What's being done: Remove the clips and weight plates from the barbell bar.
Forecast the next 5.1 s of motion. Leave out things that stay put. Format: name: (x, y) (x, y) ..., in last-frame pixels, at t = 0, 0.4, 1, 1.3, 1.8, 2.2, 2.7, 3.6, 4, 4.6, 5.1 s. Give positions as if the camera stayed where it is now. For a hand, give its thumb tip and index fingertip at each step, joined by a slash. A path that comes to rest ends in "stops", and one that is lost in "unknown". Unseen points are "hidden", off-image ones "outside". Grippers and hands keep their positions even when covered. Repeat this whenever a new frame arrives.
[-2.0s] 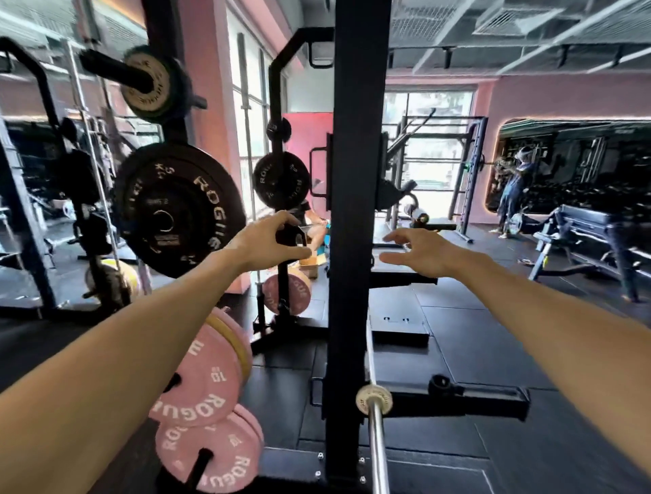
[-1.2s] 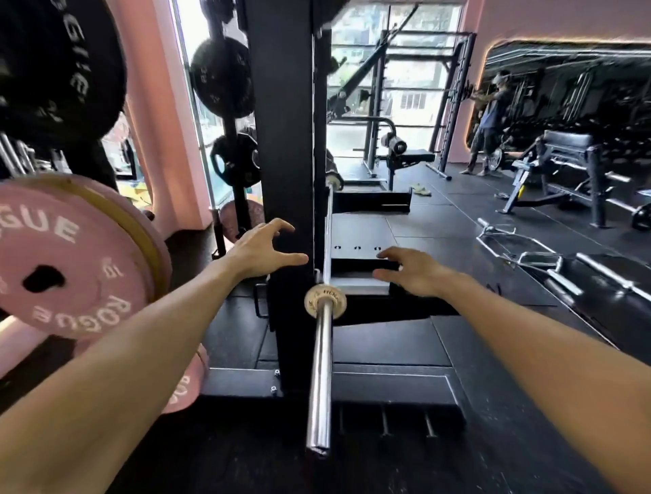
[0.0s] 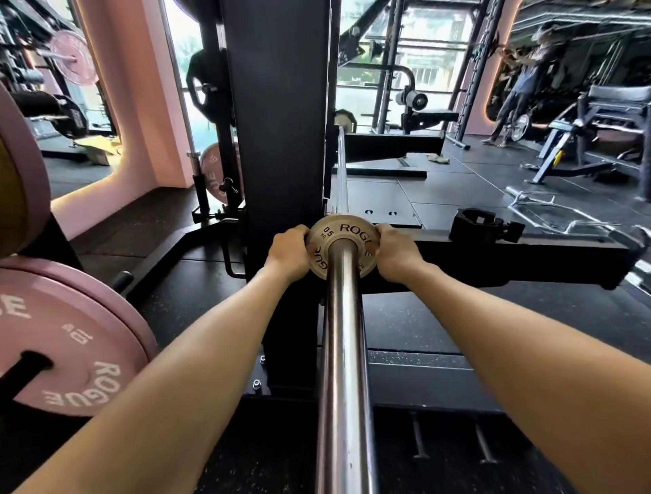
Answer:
small cream Rogue 0.5 kg plate: (343, 247) (344, 270) (347, 390) outside outside hidden hidden hidden hidden hidden hidden
left hand: (311, 246)/(311, 247) (300, 267)/(306, 268) (274, 416)/(279, 415) outside unknown
right hand: (377, 246)/(374, 238) (380, 270)/(377, 270) (403, 420)/(406, 408) outside unknown

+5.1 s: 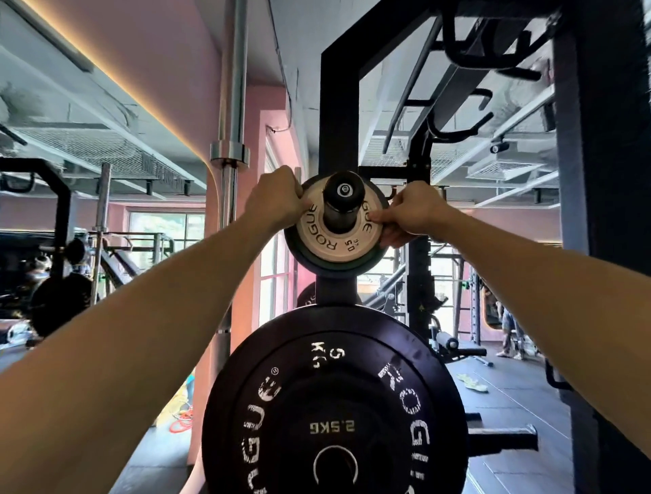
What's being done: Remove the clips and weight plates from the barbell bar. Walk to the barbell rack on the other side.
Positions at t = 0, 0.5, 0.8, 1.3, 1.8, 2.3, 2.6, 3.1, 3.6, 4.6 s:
left hand: (305, 200)/(297, 195) (307, 204)/(300, 197) (353, 298)/(331, 290) outside unknown
right hand: (370, 219)/(383, 231) (369, 219)/(384, 224) (380, 304)/(392, 309) outside unknown

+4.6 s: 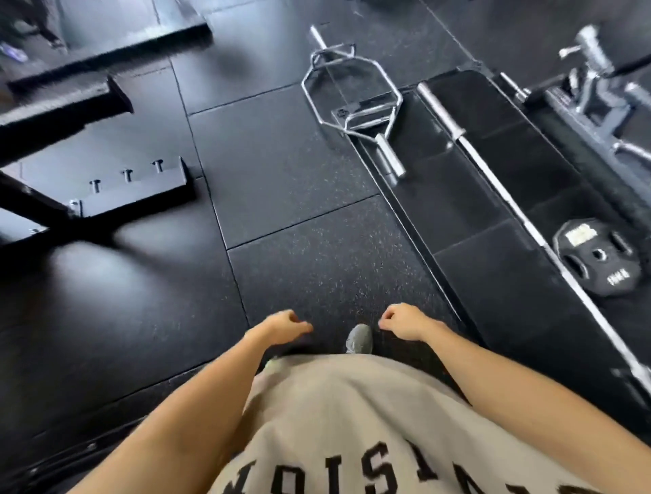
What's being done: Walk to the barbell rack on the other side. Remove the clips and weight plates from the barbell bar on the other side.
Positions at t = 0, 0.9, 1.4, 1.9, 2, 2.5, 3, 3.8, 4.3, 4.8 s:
left hand: (311, 329)/(297, 327) (251, 96)/(243, 110) (207, 15)/(203, 31) outside outside outside outside outside outside outside
right hand: (379, 325)/(384, 326) (299, 86)/(304, 89) (254, 8)/(259, 14) outside outside outside outside outside outside outside

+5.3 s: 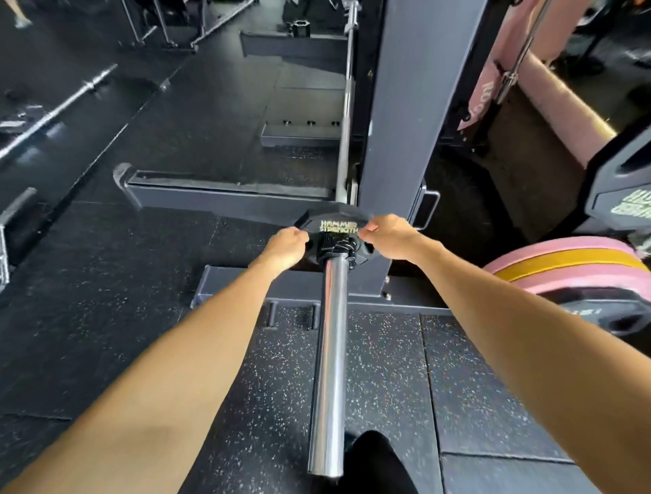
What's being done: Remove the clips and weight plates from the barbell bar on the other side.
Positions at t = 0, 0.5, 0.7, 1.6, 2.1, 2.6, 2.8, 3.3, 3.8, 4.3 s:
black barbell collar clip: (337, 247) (336, 249) (338, 247) (339, 251) (338, 253) (337, 256) (337, 255) (338, 261) (336, 323) (329, 444)
left hand: (305, 236)/(308, 244) (319, 244)/(321, 254) (327, 239)/(328, 251) (331, 229)/(333, 242) (333, 235)/(322, 243) (331, 237)/(322, 248) (332, 236)/(325, 245) (328, 246)/(320, 257) (326, 309)/(316, 314) (323, 422)/(315, 409)
right hand: (364, 231)/(368, 242) (357, 245)/(352, 244) (361, 250)/(354, 247) (335, 237)/(349, 255) (352, 238)/(349, 249) (353, 247)/(350, 259) (346, 238)/(346, 257) (359, 245)/(358, 271) (364, 312)/(359, 338) (357, 422)/(353, 454)

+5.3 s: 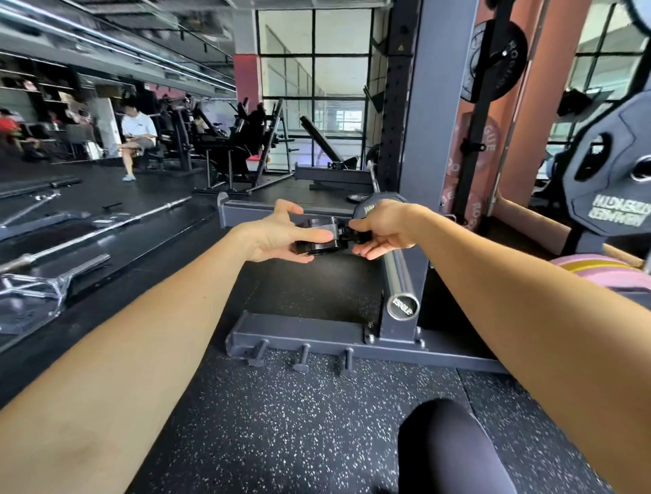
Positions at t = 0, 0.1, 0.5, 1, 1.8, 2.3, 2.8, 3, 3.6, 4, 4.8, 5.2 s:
black barbell collar clip: (328, 234) (319, 226) (303, 193) (301, 200) stops
black Hammer Strength 2.5 kg plate: (384, 212) (384, 212) (384, 212) (384, 212) (384, 212) (384, 212) (384, 212) (385, 225) (383, 230) (385, 240) (397, 286) (399, 297)
left hand: (331, 240)/(311, 211) (322, 228)/(301, 199) (308, 198)/(294, 179) (303, 200)/(293, 187) (294, 212)/(276, 193) (305, 221)/(291, 201) (368, 225)/(352, 203) (368, 225)/(352, 206) (358, 229)/(348, 219) (353, 234)/(351, 214) (350, 283)/(355, 259) (349, 296)/(357, 277)
right hand: (350, 224)/(356, 233) (340, 212)/(346, 217) (320, 182)/(327, 185) (314, 191)/(320, 194) (312, 199)/(323, 199) (316, 214)/(325, 208) (401, 217)/(413, 215) (411, 216)/(424, 214) (408, 217)/(417, 215) (417, 229)/(418, 227) (449, 283)/(436, 276) (459, 297)/(446, 290)

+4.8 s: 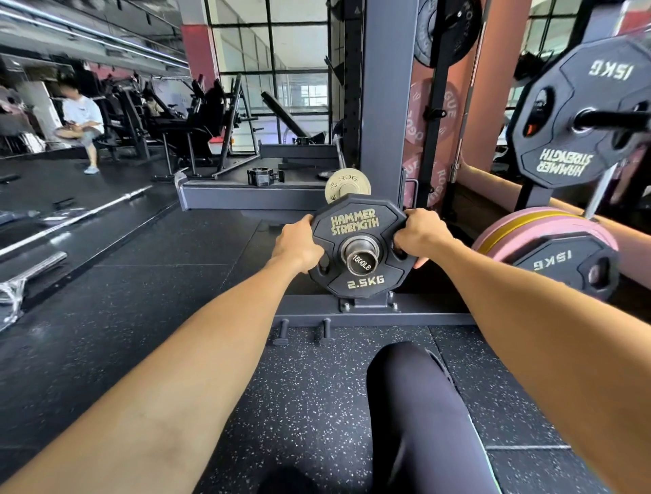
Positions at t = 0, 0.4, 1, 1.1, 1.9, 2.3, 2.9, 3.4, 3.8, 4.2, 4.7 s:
black Hammer Strength 2.5 kg plate: (360, 249) (362, 257) (353, 221) (352, 206) (359, 37) outside outside outside outside outside outside
left hand: (311, 247)/(316, 224) (310, 259)/(317, 239) (298, 219)/(305, 211) (294, 200)/(298, 193) outside outside outside outside outside outside outside
right hand: (405, 238)/(394, 233) (413, 248)/(403, 244) (409, 216)/(404, 222) (408, 198)/(407, 204) outside outside outside outside outside outside outside

